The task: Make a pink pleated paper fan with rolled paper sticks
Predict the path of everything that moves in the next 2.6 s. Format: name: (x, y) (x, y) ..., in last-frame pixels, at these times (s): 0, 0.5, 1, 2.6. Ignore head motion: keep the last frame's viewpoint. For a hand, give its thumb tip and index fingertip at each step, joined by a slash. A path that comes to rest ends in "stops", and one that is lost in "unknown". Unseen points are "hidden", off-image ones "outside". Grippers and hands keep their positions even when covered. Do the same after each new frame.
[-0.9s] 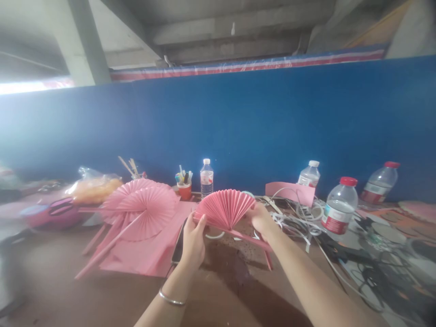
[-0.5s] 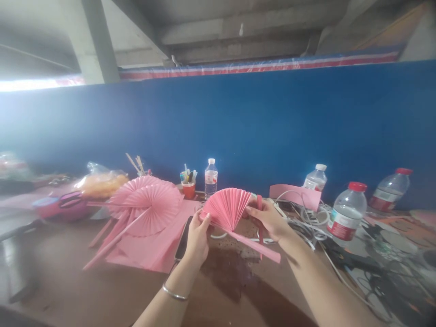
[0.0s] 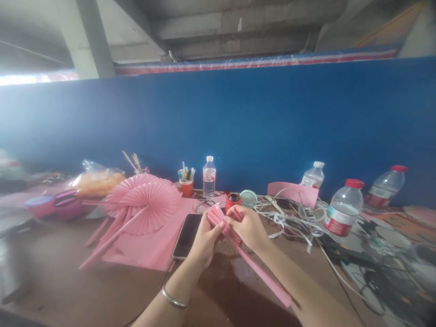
pink pleated paper fan with stick handles: (226, 227) (222, 226) (224, 223) (221, 216)
right hand: (227, 218)/(229, 223) (242, 203)/(236, 206) (225, 215)/(228, 222) (235, 216)/(236, 221)

